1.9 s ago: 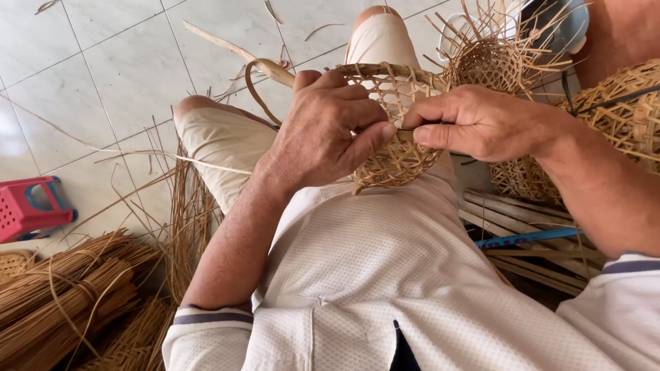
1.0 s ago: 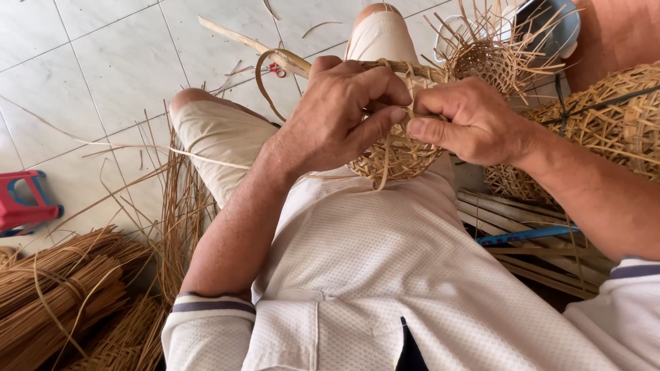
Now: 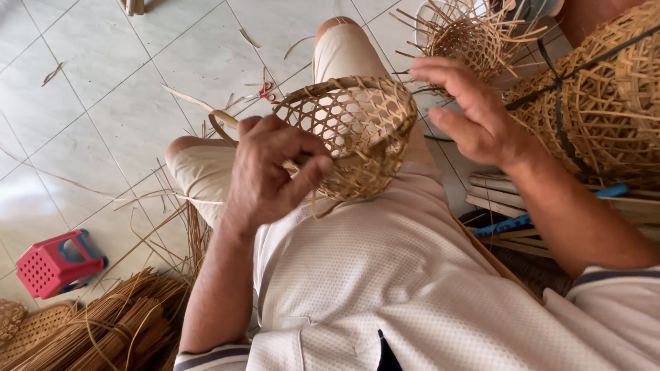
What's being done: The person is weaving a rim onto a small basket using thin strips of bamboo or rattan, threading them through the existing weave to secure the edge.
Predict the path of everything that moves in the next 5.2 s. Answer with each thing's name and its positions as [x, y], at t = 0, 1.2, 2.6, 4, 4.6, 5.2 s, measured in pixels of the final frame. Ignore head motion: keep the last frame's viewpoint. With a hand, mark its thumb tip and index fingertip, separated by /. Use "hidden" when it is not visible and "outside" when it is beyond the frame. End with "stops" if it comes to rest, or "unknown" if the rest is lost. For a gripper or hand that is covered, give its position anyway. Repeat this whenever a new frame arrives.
small open-weave bamboo basket: [349, 134] [361, 131] [338, 132] [336, 162] [336, 171] [338, 171]
wide looped bamboo rim strip: [222, 118] [239, 134] [242, 102] [187, 142] [201, 154] [206, 179]
thin pale binding strip: [175, 196] [200, 182] [171, 223] [166, 219] [178, 219] [178, 239]
left hand: [333, 163]/[325, 162] [378, 203]/[378, 184] [358, 183]/[322, 164] [305, 138]/[286, 134] [305, 129]/[283, 152] [295, 155]/[286, 164]
right hand: [434, 113]/[412, 76] [414, 129]/[393, 72] [372, 125]/[359, 118] [381, 136]/[359, 144] [377, 131]/[368, 139] [344, 149]/[344, 131]

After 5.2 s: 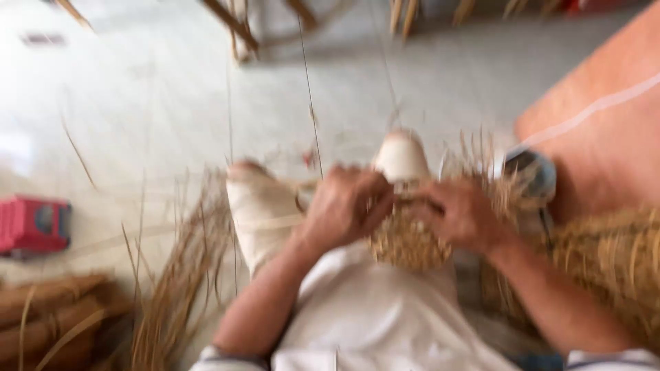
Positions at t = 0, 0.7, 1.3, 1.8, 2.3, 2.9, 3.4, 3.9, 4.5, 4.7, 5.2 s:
small open-weave bamboo basket: [407, 225] [389, 214] [393, 195] [392, 199] [397, 189] [403, 187] [410, 190] [411, 189] [408, 190] stops
wide looped bamboo rim strip: [301, 190] [292, 197] [292, 190] [289, 184] [273, 189] [340, 244] [315, 248] [317, 248] [350, 250] stops
thin pale binding strip: [268, 223] [261, 232] [255, 239] [246, 242] [289, 259] [337, 276] [339, 281] [340, 278] [338, 276] stops
left hand: [392, 196]/[381, 201] [378, 209]/[367, 211] [384, 220]/[371, 216] [374, 205]/[358, 205] [384, 262]/[362, 194] [334, 185]/[332, 192] [386, 174]/[381, 171] [379, 208]/[380, 195] [382, 225]/[384, 220] [392, 216]/[374, 217] [388, 210]/[376, 210]
right hand: [412, 213]/[413, 201] [420, 209]/[403, 204] [405, 212]/[410, 206] [403, 209]/[410, 206] [408, 230]/[412, 218] [407, 245]/[412, 230] [403, 252]/[421, 241] [405, 247]/[420, 238] stops

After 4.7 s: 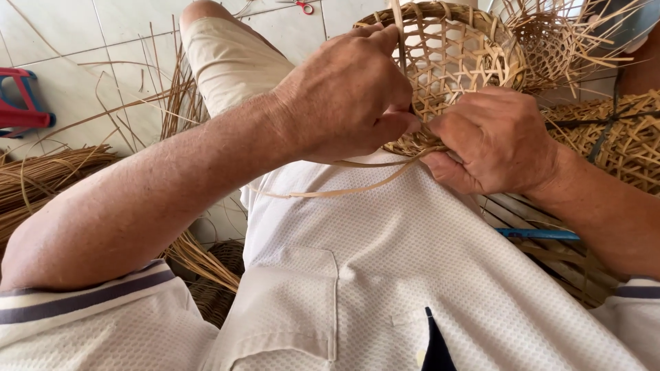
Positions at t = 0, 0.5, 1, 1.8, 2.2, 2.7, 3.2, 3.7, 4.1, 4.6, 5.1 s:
small open-weave bamboo basket: [441, 76] [436, 74] [442, 76] [441, 82] [442, 83] [447, 78] [449, 77] [456, 77] [459, 76] [455, 81] [453, 81]
wide looped bamboo rim strip: [349, 164] [350, 167] [401, 87] [389, 88] [383, 71] [411, 88] [410, 94] [428, 118] [355, 43] [304, 36] [306, 40]
thin pale binding strip: [330, 193] [329, 193] [299, 189] [319, 182] [324, 175] [330, 171] [332, 173] [335, 174] [314, 195] [339, 179] [365, 162]
left hand: [412, 119]/[384, 122] [407, 109]/[389, 108] [388, 181]/[411, 122] [397, 135]/[384, 116] [397, 117]/[387, 116] [411, 104]/[389, 80] [424, 112]/[429, 63] [427, 106]/[413, 97] [430, 137]/[422, 114] [431, 110]/[434, 93] [450, 101]/[462, 78]
right hand: [426, 164]/[445, 141] [421, 159]/[446, 141] [428, 160]/[449, 141] [437, 151]/[459, 136] [436, 142]/[459, 133] [441, 144]/[467, 137] [442, 156]/[463, 140] [438, 155]/[467, 145] [459, 155]/[478, 137] [457, 132]/[474, 130] [438, 115]/[478, 106]

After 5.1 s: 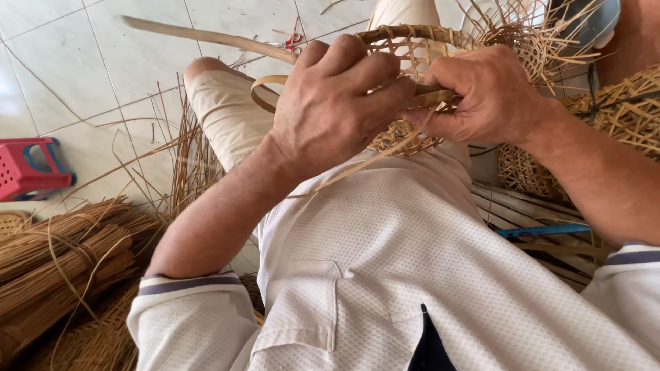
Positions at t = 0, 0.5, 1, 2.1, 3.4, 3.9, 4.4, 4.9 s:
small open-weave bamboo basket: [407, 88] [407, 84] [405, 83] [402, 82] [397, 89] [400, 92] [397, 90] [391, 92]
wide looped bamboo rim strip: [270, 74] [273, 120] [265, 127] [266, 116] [261, 102] [259, 99] [256, 105] [251, 105]
thin pale binding strip: [345, 172] [382, 180] [382, 188] [374, 189] [355, 198] [340, 178] [327, 168] [332, 174]
left hand: [404, 107]/[408, 85] [383, 130]/[396, 104] [388, 159]/[372, 100] [357, 152]/[387, 113] [390, 140]/[391, 107] [390, 134]/[386, 83] [390, 134]/[376, 102] [385, 131]/[370, 106]
right hand: [405, 119]/[438, 106] [392, 142]/[430, 125] [392, 152]/[427, 130] [394, 153]/[431, 128] [415, 156]/[450, 130] [415, 142]/[452, 129] [406, 128]/[446, 137] [410, 124]/[447, 132]

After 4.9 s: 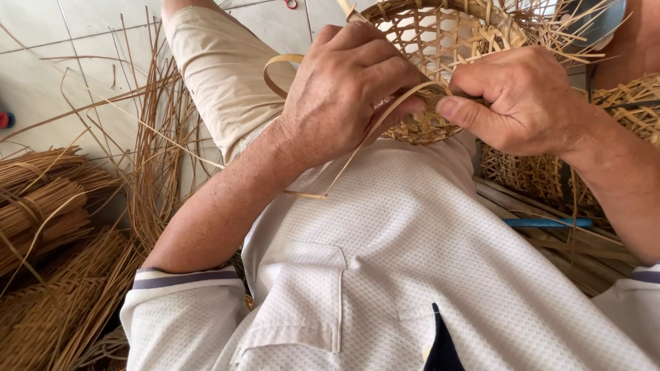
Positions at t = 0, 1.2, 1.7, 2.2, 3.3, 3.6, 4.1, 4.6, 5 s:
small open-weave bamboo basket: [437, 67] [437, 69] [442, 61] [455, 72] [461, 71] [462, 69] [454, 68] [450, 67] [447, 69]
wide looped bamboo rim strip: [278, 60] [290, 55] [309, 51] [336, 32] [351, 18] [350, 16] [343, 20] [353, 20] [347, 28]
thin pale binding strip: [356, 149] [349, 131] [315, 118] [288, 47] [300, 43] [295, 43] [289, 42] [293, 39] [284, 52]
left hand: [430, 108]/[416, 79] [422, 99]/[416, 87] [465, 126]/[521, 73] [466, 103]/[450, 81] [471, 63]/[446, 68] [472, 61]/[453, 65] [471, 70]/[455, 70] [469, 80]/[455, 79] [477, 66]/[447, 72]
right hand: [446, 106]/[481, 120] [449, 107]/[495, 122] [491, 97]/[501, 101] [466, 102]/[502, 114] [531, 41]/[504, 14] [480, 88]/[475, 62] [491, 71]/[481, 78] [496, 77]/[520, 99] [466, 87]/[483, 103]

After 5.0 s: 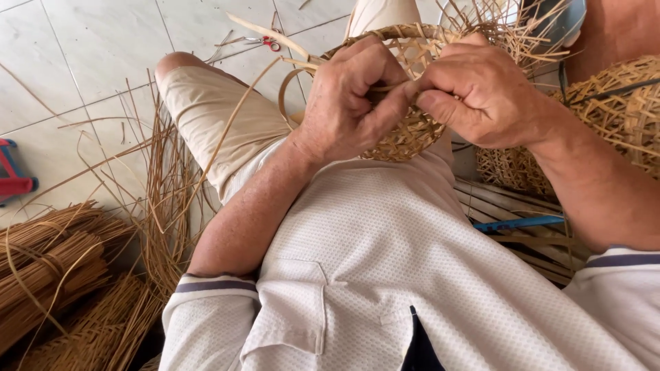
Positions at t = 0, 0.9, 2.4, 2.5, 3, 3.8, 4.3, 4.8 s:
small open-weave bamboo basket: [394, 91] [420, 87] [412, 95] [406, 93] [402, 96] [399, 91] stops
wide looped bamboo rim strip: [297, 68] [306, 105] [307, 78] [303, 76] [244, 55] [300, 84] stops
thin pale binding strip: [242, 98] [258, 106] [261, 97] [261, 91] [231, 93] [280, 50] [290, 62] [312, 99]
left hand: [416, 87]/[389, 96] [438, 185]/[424, 193] [408, 141]/[402, 146] [406, 126]/[399, 133] [409, 79]/[395, 73] [248, 53]/[245, 19] [218, 77]/[224, 68] [226, 110]/[228, 139]
right hand: [418, 103]/[438, 114] [506, 78]/[504, 106] [453, 144]/[443, 145] [462, 132]/[448, 125] [428, 107]/[438, 110] [430, 106]/[438, 108] [435, 105]/[442, 105] [432, 105]/[438, 102]

